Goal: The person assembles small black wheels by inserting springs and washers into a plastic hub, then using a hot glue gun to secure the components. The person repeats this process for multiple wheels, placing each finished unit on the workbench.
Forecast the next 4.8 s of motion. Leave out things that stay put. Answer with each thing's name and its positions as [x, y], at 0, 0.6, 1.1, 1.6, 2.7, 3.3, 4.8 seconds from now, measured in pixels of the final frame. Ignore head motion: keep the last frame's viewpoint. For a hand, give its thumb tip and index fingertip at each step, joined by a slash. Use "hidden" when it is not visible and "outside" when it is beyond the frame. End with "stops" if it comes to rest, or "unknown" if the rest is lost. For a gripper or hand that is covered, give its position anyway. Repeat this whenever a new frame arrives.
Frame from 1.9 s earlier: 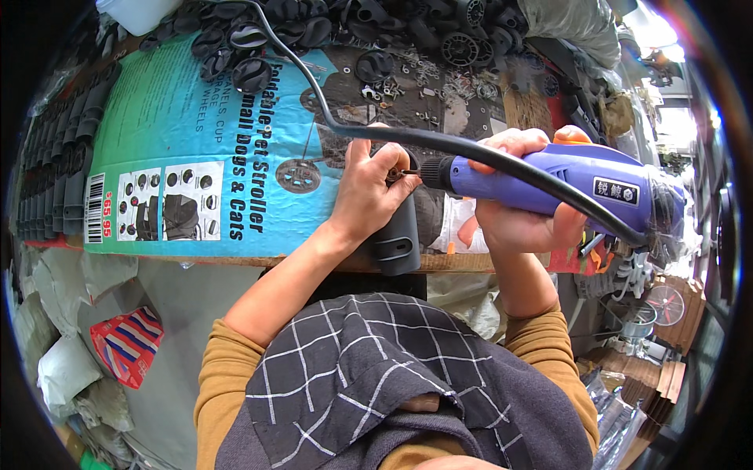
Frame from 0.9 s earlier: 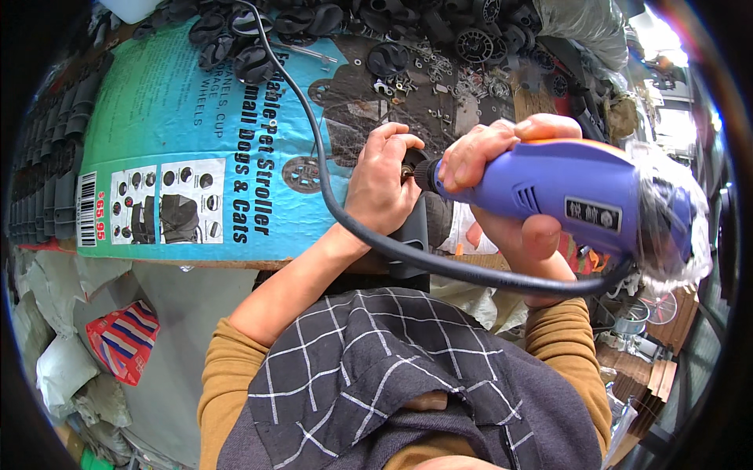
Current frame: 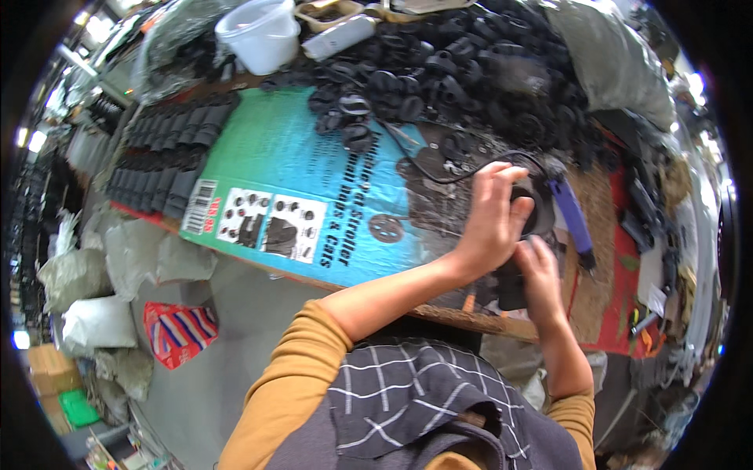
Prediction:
dark gray plastic joint housing: hidden hidden [275, 139] [453, 263] [461, 265] stops
small metal coil spring: hidden hidden hidden hidden [493, 202] [481, 208] [472, 227]
left hand: [534, 201]/[524, 172] [221, 124]/[202, 120] [277, 156]/[251, 140] [471, 270]/[441, 216] [486, 210]/[483, 189] [475, 206]/[470, 197] [457, 188]/[439, 161]
right hand: [521, 234]/[523, 231] [660, 220]/[657, 223] [624, 183]/[621, 179] [493, 173]/[499, 175] [506, 204]/[494, 197] [480, 218]/[488, 198] [494, 149]/[484, 140]

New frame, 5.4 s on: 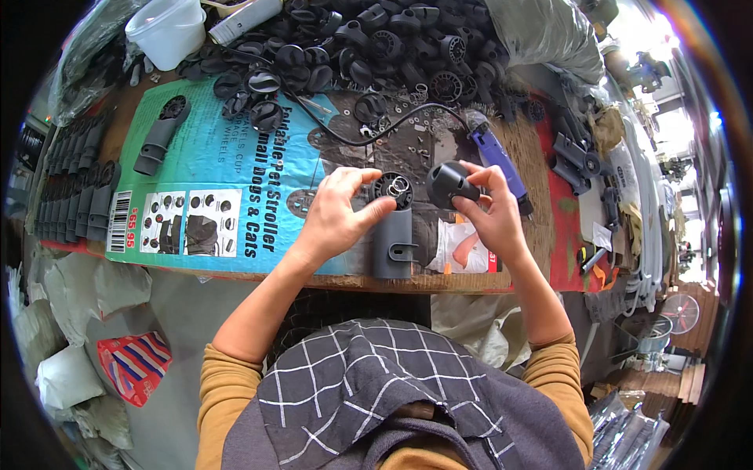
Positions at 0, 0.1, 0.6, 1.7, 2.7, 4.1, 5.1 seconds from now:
dark gray plastic joint housing: [393, 228] [393, 228] [393, 233] [407, 243] [430, 214] [377, 239] [383, 234]
round black plastic joint cap: [451, 186] [440, 205] [396, 194] [415, 209] [391, 210] hidden hidden
small metal washer: hidden hidden hidden hidden hidden [410, 150] [382, 200]
left hand: [394, 201]/[375, 166] [397, 224]/[369, 172] [391, 210]/[372, 180] [429, 194]/[413, 193] [383, 208]/[366, 166] [402, 214]/[381, 172] [400, 200]/[391, 174]
right hand: [447, 206]/[459, 183] [444, 214]/[459, 196] [407, 202]/[402, 178] [417, 228]/[416, 192] [405, 209]/[408, 191] [409, 157]/[412, 156] [414, 181]/[420, 179]

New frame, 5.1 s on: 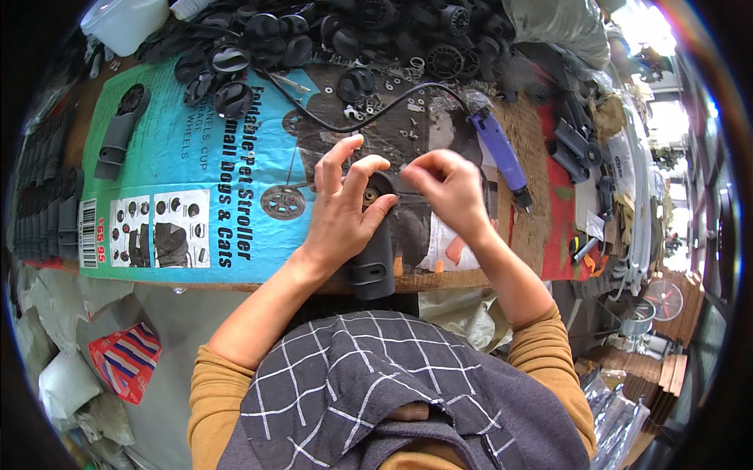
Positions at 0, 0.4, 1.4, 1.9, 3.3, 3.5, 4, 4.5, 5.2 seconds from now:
purple corded electric screwdriver: [501, 150] [493, 137] [541, 199] [527, 215] [544, 155] [527, 124] [505, 150] stops
dark gray plastic joint housing: [372, 239] [372, 238] [373, 239] [372, 241] [370, 239] [370, 237] [484, 158] hidden hidden
dark gray plastic joint housing: [120, 130] [120, 130] [120, 130] [120, 130] [120, 130] [120, 130] [120, 130] [122, 124] [366, 212]
small metal screw: [402, 169] [394, 195] [392, 193] hidden hidden hidden hidden hidden hidden
left hand: [390, 195]/[381, 166] [391, 202]/[383, 195] [395, 202]/[384, 194] [396, 201]/[381, 189] [390, 194]/[382, 165] [386, 191]/[380, 165] [479, 148]/[456, 109] [135, 125]/[106, 111] [392, 227]/[337, 149]
right hand: [406, 171]/[412, 167] [490, 147]/[511, 128] [579, 212]/[553, 136] [523, 235]/[506, 141] [548, 155]/[531, 100] [507, 122]/[541, 126] [492, 158]/[473, 161] [555, 144]/[557, 132] [434, 115]/[450, 117]

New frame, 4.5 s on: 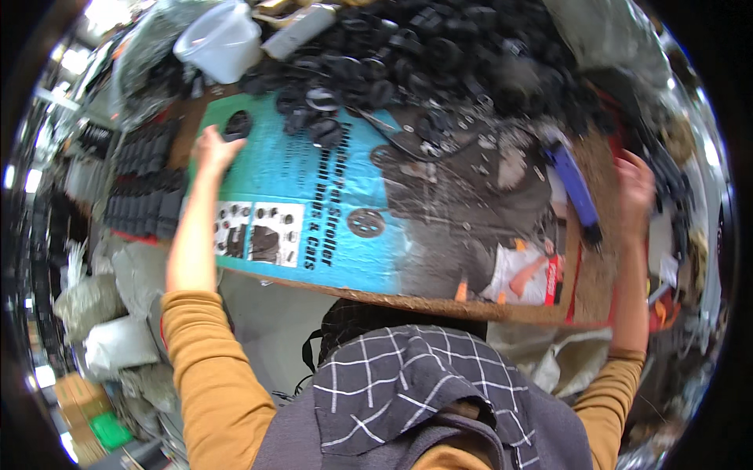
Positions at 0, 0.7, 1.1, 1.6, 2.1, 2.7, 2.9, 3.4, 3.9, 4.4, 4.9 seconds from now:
dark gray plastic joint housing: [228, 141] [437, 239] [457, 252] [457, 252] [457, 252] [455, 254] [457, 256] [453, 259] stops
round black plastic joint cap: hidden hidden hidden hidden hidden hidden hidden [510, 95] [473, 213] [510, 241] [475, 212]
small metal coil spring: hidden hidden [489, 186] [482, 193] [535, 182] [459, 212] [462, 214] [463, 218] [463, 218] [463, 218] hidden
left hand: [240, 143]/[212, 127] [459, 254]/[416, 181] [477, 175]/[478, 157] [473, 184]/[469, 186] [502, 153]/[472, 141] [463, 244]/[444, 191] [463, 246]/[447, 192] [463, 235]/[444, 185] [460, 220]/[461, 182] [459, 245]/[439, 189] [460, 254]/[445, 200]
right hand: [624, 176]/[626, 163] [507, 151]/[522, 153] [489, 196]/[492, 184] [480, 203]/[489, 183] [529, 187]/[533, 169] [463, 215]/[461, 202] [460, 229]/[461, 196] [520, 101]/[523, 86] [507, 217]/[504, 172] [518, 243]/[524, 237] [484, 229]/[488, 199]

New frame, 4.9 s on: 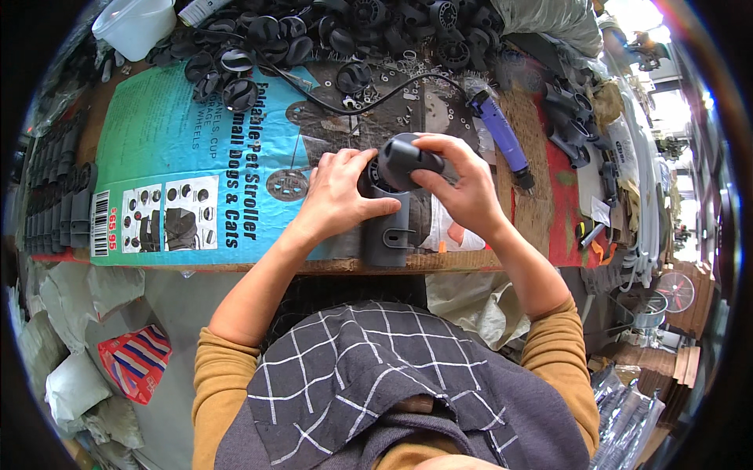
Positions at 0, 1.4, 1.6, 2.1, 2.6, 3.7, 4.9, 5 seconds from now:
dark gray plastic joint housing: [385, 216] [388, 220] [389, 221] [385, 219] [396, 227] [390, 217] [381, 222] [380, 224]
round black plastic joint cap: [407, 161] [391, 174] [393, 175] [383, 173] [401, 184] hidden hidden hidden
small metal washer: hidden hidden hidden hidden hidden hidden [402, 153] [379, 176]
left hand: [392, 208]/[369, 156] [383, 188]/[371, 160] [383, 194]/[373, 168] [374, 193]/[356, 169] [412, 164]/[395, 165] [397, 169]/[378, 148] [404, 193]/[380, 150] [398, 190]/[380, 151]
right hand: [418, 178]/[420, 147] [405, 188]/[400, 162] [403, 193]/[400, 166] [388, 185]/[388, 165] [407, 194]/[424, 160] [399, 170]/[399, 157] [406, 152]/[410, 149] [384, 175]/[389, 173]

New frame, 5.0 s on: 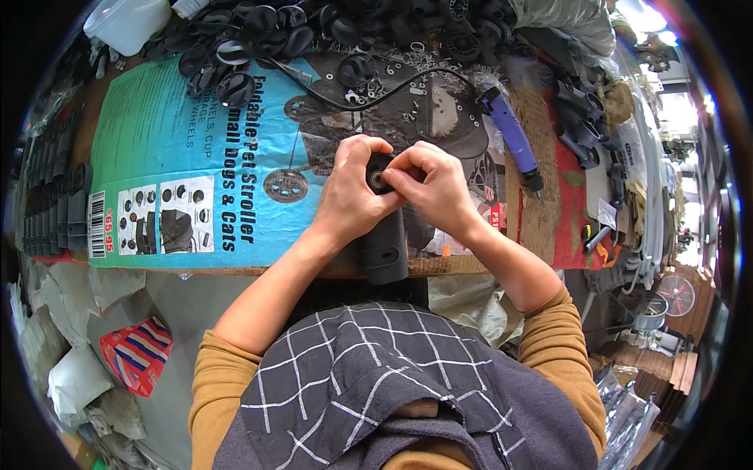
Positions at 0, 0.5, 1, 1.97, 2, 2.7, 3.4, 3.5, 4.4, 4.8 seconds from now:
purple corded electric screwdriver: [509, 132] [509, 132] [509, 132] [546, 126] [542, 130] [545, 162] [499, 183] [497, 190] [547, 119] [507, 125]
left hand: [403, 190]/[384, 149] [409, 187]/[386, 151] [403, 181]/[393, 159] [406, 183]/[394, 177] [406, 183]/[394, 177] [407, 184]/[396, 179] [401, 184]/[394, 170] [398, 182]/[394, 163] [411, 184]/[395, 148] [395, 154]/[394, 137]
right hand: [388, 175]/[393, 173] [429, 122]/[433, 120] [399, 170]/[407, 167] [516, 122]/[547, 109] [514, 124]/[547, 111] [604, 176]/[523, 119] [525, 209]/[483, 115] [507, 211]/[482, 110] [563, 109]/[533, 65] [478, 134]/[507, 118]

